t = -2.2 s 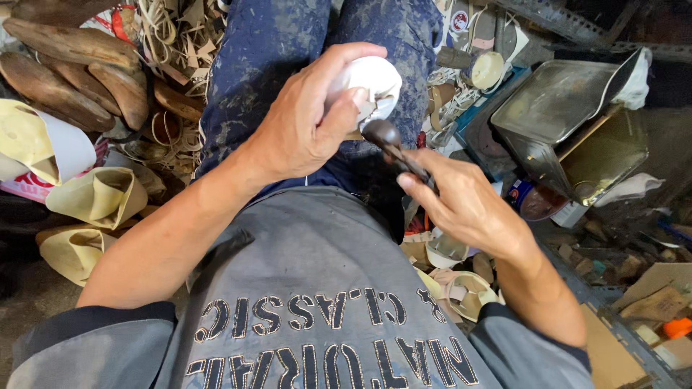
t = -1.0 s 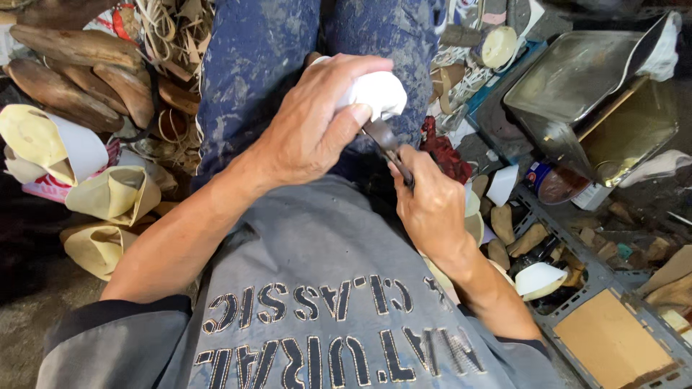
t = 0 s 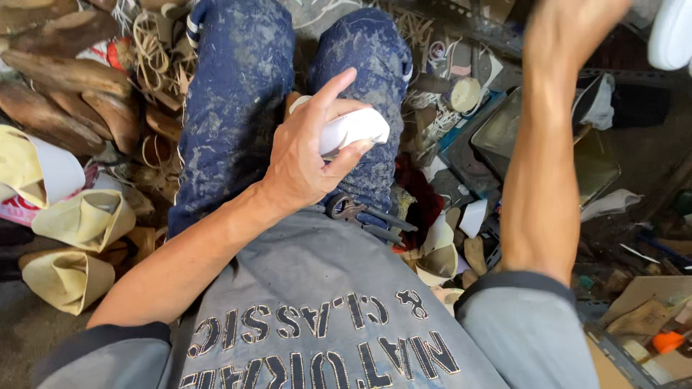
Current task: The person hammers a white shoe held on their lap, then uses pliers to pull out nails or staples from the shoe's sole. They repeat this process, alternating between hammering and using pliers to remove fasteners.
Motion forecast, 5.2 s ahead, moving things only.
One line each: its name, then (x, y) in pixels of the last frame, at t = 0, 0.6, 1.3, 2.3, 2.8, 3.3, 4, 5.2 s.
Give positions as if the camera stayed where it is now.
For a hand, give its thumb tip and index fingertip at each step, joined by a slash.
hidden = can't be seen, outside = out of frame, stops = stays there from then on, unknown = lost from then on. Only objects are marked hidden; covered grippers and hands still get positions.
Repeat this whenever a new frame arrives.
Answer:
white shoe on wooden last: (341, 124) (343, 119) (341, 113) (324, 76) (317, 78) (323, 79) (317, 118) (325, 115)
cobbler's hammer: hidden (509, 155) (488, 128) (440, 120) (437, 111) (419, 112) (471, 147) (463, 142)
left hand: (367, 139)/(350, 74) (377, 135)/(350, 64) (370, 127)/(340, 52) (343, 54)/outside (336, 54)/outside (336, 59)/outside (378, 142)/(362, 58) (386, 139)/(364, 59)

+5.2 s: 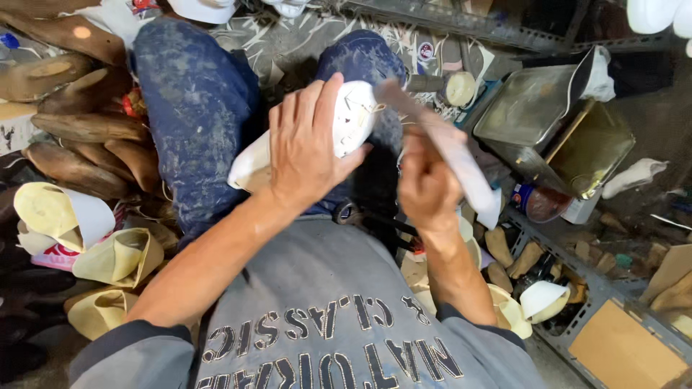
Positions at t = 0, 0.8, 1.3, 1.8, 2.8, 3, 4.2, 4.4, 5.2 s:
white shoe on wooden last: (308, 135) (331, 154) (331, 178) (295, 197) (337, 150) (341, 146) (331, 129) (335, 135) (318, 132)
metal lasting pliers: (370, 218) (370, 218) (370, 218) (370, 218) (394, 175) (397, 160) (402, 160) (389, 152) (483, 138)
cobbler's hammer: (438, 140) (469, 198) (562, 30) hidden hidden hidden hidden hidden hidden
left hand: (369, 148)/(334, 80) (379, 173)/(369, 142) (355, 218)/(358, 183) (319, 257)/(276, 199) (347, 139)/(363, 100) (347, 139)/(365, 102) (331, 126)/(332, 84) (338, 137)/(345, 91) (314, 128)/(323, 79)
right hand: (412, 142)/(411, 130) (436, 198)/(444, 201) (535, 26)/(538, 49) unknown

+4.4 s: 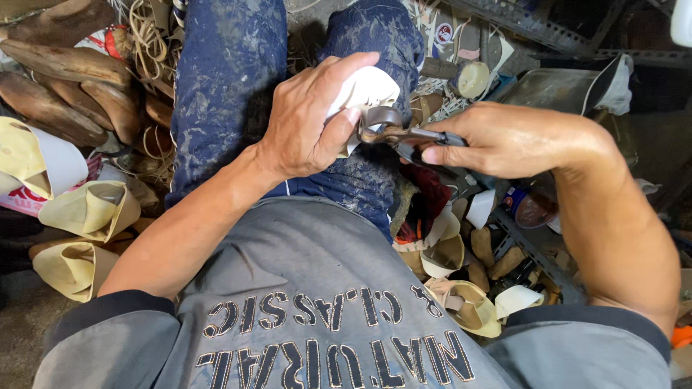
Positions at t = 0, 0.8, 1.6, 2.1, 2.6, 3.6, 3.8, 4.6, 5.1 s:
white shoe on wooden last: (351, 106) (333, 100) (355, 109) (344, 100) (361, 122) (336, 128) (326, 121) (336, 108) (329, 116)
metal lasting pliers: (405, 134) (518, 132) (416, 127) (426, 189) (417, 138) (426, 156) (423, 147) (404, 175) (428, 137)
left hand: (355, 108)/(371, 57) (329, 95)/(346, 39) (356, 127)/(376, 69) (358, 101)/(345, 62) (359, 152)/(380, 83) (366, 141)/(390, 113) (357, 139)/(375, 83) (341, 101)/(357, 66) (355, 120)/(373, 78)
right hand: (428, 160)/(419, 156) (513, 162)/(496, 156) (449, 154)/(463, 164) (429, 215)/(425, 189) (432, 173)/(420, 162) (487, 163)/(469, 144) (471, 154)/(459, 128) (409, 196)/(401, 165) (446, 159)/(418, 127)

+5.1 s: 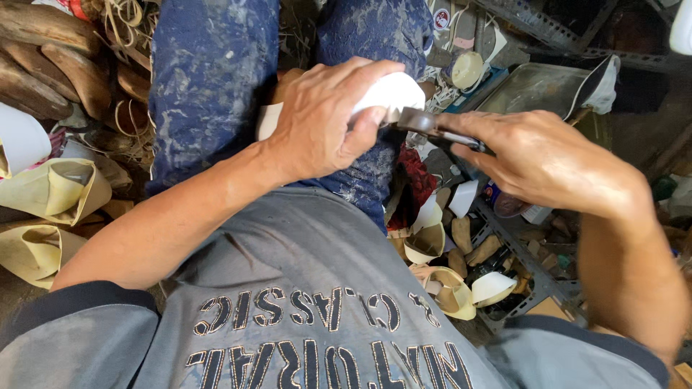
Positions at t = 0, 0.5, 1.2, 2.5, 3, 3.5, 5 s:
white shoe on wooden last: (346, 103) (340, 108) (337, 111) (344, 107) (361, 99) (367, 97) (372, 103)
metal lasting pliers: (441, 130) (439, 147) (429, 140) (416, 158) (411, 143) (423, 134) (414, 140)
left hand: (375, 109)/(395, 64) (392, 115)/(399, 78) (381, 119)/(397, 78) (389, 118)/(402, 77) (373, 99)/(392, 61) (376, 97)/(394, 62) (379, 103)/(396, 72)
right hand: (462, 154)/(434, 118) (482, 155)/(462, 126) (456, 162)/(439, 128) (433, 185)/(438, 160) (420, 169)/(411, 136) (442, 145)/(434, 131) (419, 166)/(412, 156)

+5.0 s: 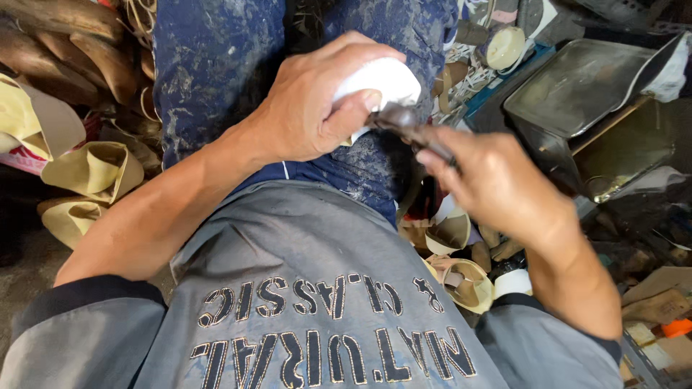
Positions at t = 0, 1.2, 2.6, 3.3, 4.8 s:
white shoe on wooden last: (368, 95) (310, 105) (311, 103) (325, 85) (324, 65)
metal lasting pliers: (416, 135) (372, 194) stops
cobbler's hammer: hidden hidden (511, 137) (484, 84) (410, 81)
left hand: (374, 96)/(396, 59) (399, 127)/(410, 73) (401, 112)/(412, 25) (354, 33)/outside (352, 37)/outside

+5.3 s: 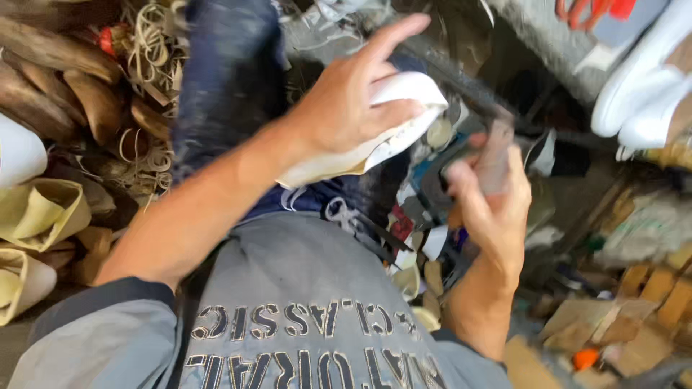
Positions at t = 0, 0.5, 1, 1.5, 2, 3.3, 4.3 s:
white shoe on wooden last: (373, 130) (342, 124) (347, 129) (343, 127) (352, 137) (371, 138) (381, 143)
cobbler's hammer: (493, 157) (527, 176) (468, 156) (525, 187) (488, 173) (523, 188) (512, 210)
left hand: (414, 104)/(409, 21) (379, 151)/(379, 82) (388, 152)/(386, 87) (382, 155)/(383, 92) (398, 156)/(410, 114) (432, 158)/(420, 136) (433, 164)/(424, 143)
right hand: (457, 166)/(468, 145) (499, 186)/(485, 163) (449, 157)/(442, 145) (487, 177)/(475, 164) (471, 179)/(470, 167) (495, 185)/(492, 172) (486, 191)/(489, 178)

